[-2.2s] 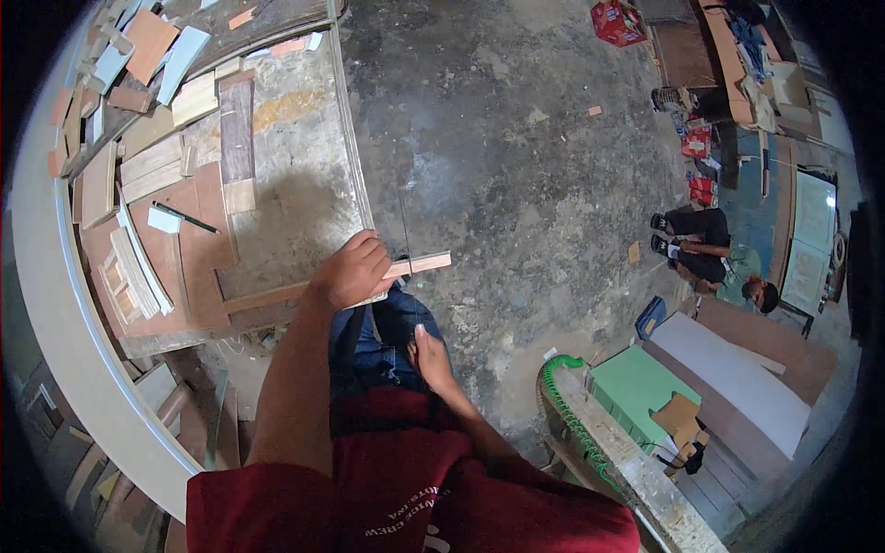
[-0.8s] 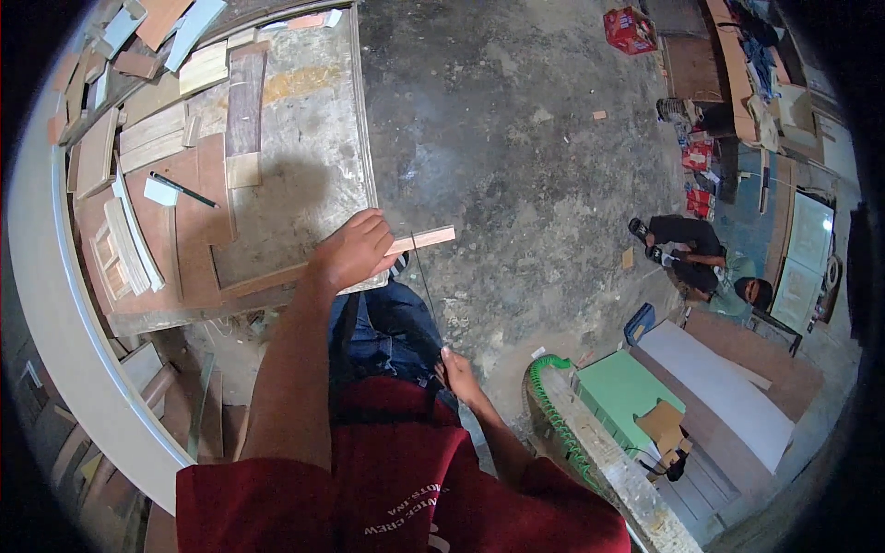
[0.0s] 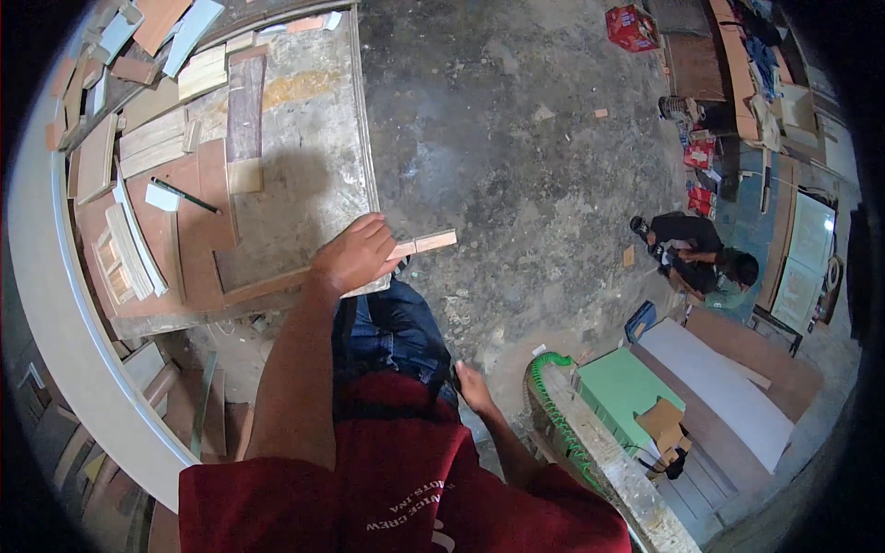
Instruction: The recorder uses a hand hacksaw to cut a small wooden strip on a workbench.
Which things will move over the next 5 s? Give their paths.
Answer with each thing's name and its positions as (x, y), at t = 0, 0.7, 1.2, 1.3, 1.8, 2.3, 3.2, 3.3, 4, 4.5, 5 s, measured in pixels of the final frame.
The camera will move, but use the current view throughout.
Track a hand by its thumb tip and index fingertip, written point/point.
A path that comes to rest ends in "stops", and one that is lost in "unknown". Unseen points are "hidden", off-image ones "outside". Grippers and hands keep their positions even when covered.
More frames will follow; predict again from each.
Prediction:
long thin wooden strip: (342, 265) (372, 230) (311, 288) (299, 286) (237, 293) (256, 313) (317, 348) (330, 343) (321, 300) (331, 264) (332, 265)
hand saw with black handle: (454, 371) (497, 297) (444, 292) (375, 277) hidden outside (392, 356) (394, 353) (412, 300) (399, 279) (398, 283)
left hand: (398, 264)/(386, 251) (389, 250)/(374, 232) (312, 342)/(308, 309) (294, 340)/(302, 309) (246, 333)/(262, 325) (258, 348)/(271, 333) (347, 371)/(324, 342) (359, 366)/(336, 338) (387, 302)/(368, 281) (385, 266)/(375, 253) (382, 269)/(387, 248)
right hand: (461, 363)/(455, 379) (489, 343)/(482, 360) (467, 376)/(474, 368) (440, 405)/(455, 391) unknown

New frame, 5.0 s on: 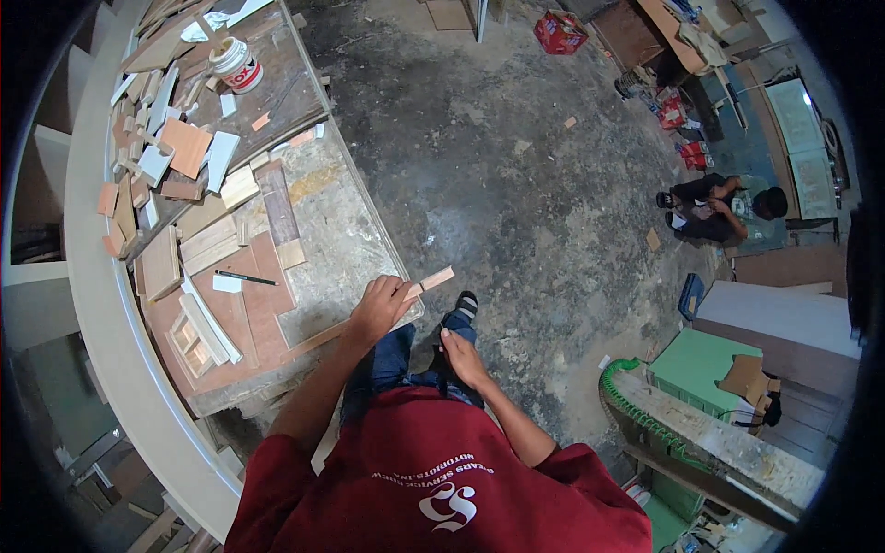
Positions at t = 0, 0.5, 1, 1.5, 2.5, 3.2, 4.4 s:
hand saw with black handle: (433, 317) (434, 315) (430, 307) (436, 318) (422, 285) (449, 337) (426, 300)
right hand: (446, 332)/(444, 347) (446, 330)/(443, 346) (441, 329)/(440, 341) (447, 341)/(446, 349) (438, 317)/(437, 319) (457, 350)/(455, 352) (443, 335)/(443, 345)

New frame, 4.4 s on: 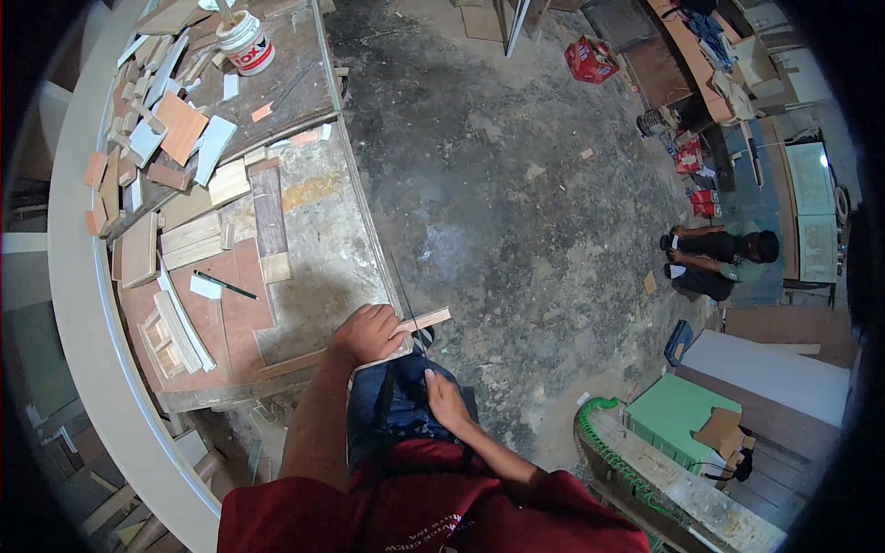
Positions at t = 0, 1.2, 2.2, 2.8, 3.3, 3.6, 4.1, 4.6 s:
hand saw with black handle: (416, 332) (416, 327) (421, 336) (433, 365) (446, 362) (412, 305) stops
right hand: (429, 372)/(427, 380) (431, 370)/(433, 373) (431, 375)/(433, 378) (441, 390)/(443, 391) (447, 390)/(449, 393) (426, 356)/(423, 353) stops

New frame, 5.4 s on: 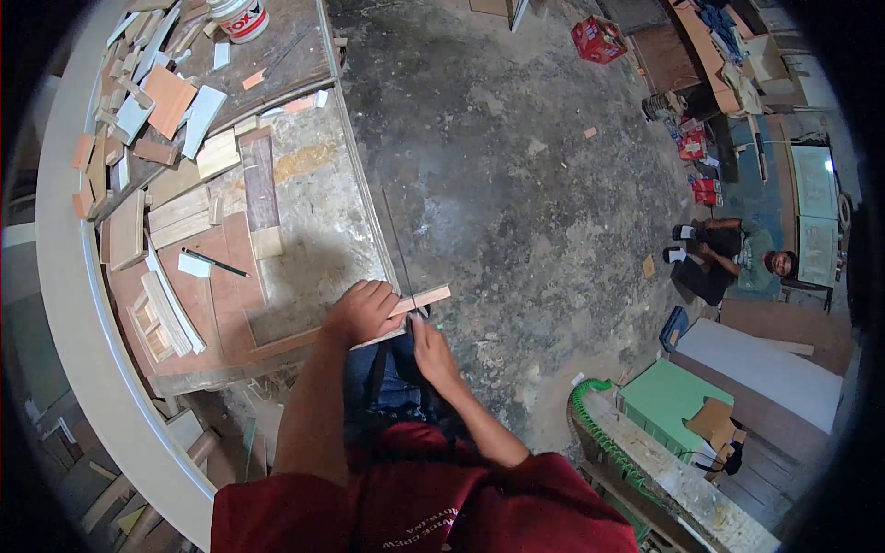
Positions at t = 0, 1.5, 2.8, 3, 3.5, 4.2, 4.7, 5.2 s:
hand saw with black handle: (408, 276) (423, 337) (407, 270) (416, 305) (408, 281) (421, 324) (414, 305) (419, 311)
right hand: (416, 331)/(416, 334) (429, 357)/(429, 361) (419, 319)/(416, 329) (427, 344)/(426, 348) (420, 327)/(420, 333) (430, 353)/(431, 357) (425, 345)/(423, 350) (428, 348)/(426, 348)

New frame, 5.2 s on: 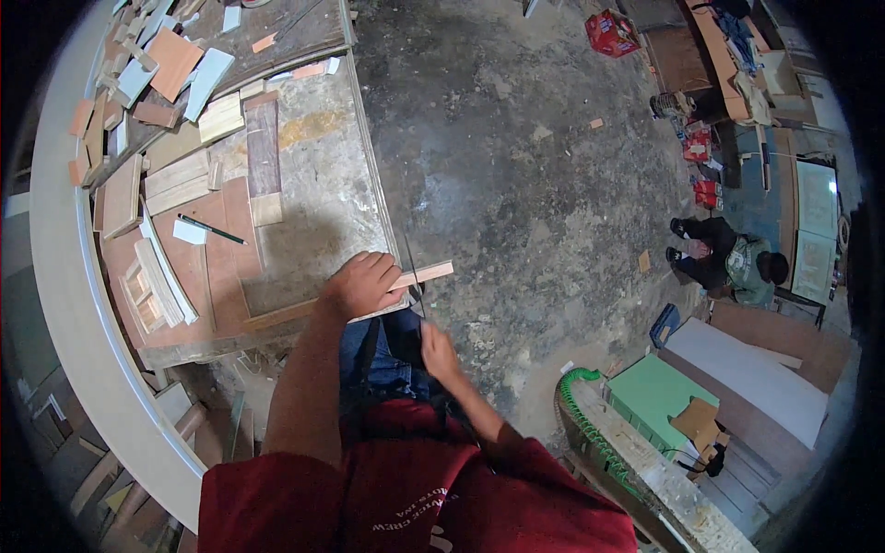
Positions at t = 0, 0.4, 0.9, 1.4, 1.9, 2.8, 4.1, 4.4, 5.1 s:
hand saw with black handle: (418, 286) (413, 257) (411, 277) (417, 292) (426, 299) (419, 288) (415, 258) (411, 249) (426, 308)
right hand: (425, 324)/(422, 324) (422, 306)/(417, 311) (423, 316)/(422, 318) (427, 324)/(424, 320) (429, 330)/(426, 330) (428, 322)/(424, 325) (423, 302)/(416, 302) (419, 291)/(415, 301) (433, 335)/(430, 341)

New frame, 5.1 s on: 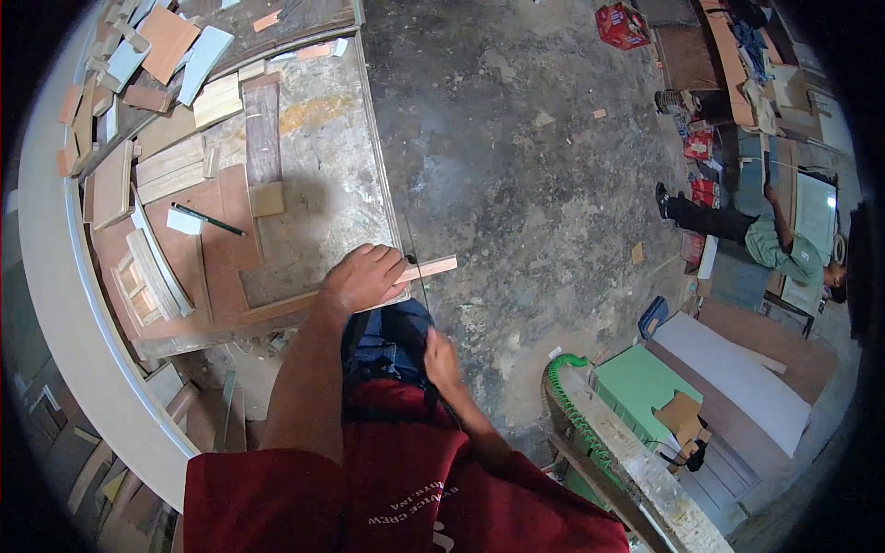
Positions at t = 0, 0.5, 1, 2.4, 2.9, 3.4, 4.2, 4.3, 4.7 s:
long thin wooden strip: (351, 289) (352, 286) (375, 290) (370, 404) (346, 401) (334, 398) (358, 300) (361, 281) (358, 261)
hand saw with black handle: (425, 297) (423, 272) (509, 335) (418, 298) (350, 340) (343, 314) (431, 273) (437, 282) (430, 280)
left hand: (405, 286)/(399, 270) (405, 284)/(400, 270) (416, 290)/(424, 260) (419, 374)/(421, 358) (384, 371)/(373, 350) (378, 370)/(361, 344) (410, 287)/(403, 263) (417, 272)/(408, 251) (416, 263)/(410, 244)
right hand: (432, 325)/(427, 330) (425, 315)/(424, 314) (499, 359)/(493, 361) (512, 333)/(527, 321) (454, 363)/(469, 341) (454, 350)/(470, 327) (454, 305)/(447, 313) (452, 292)/(440, 314) (438, 290)/(428, 313)

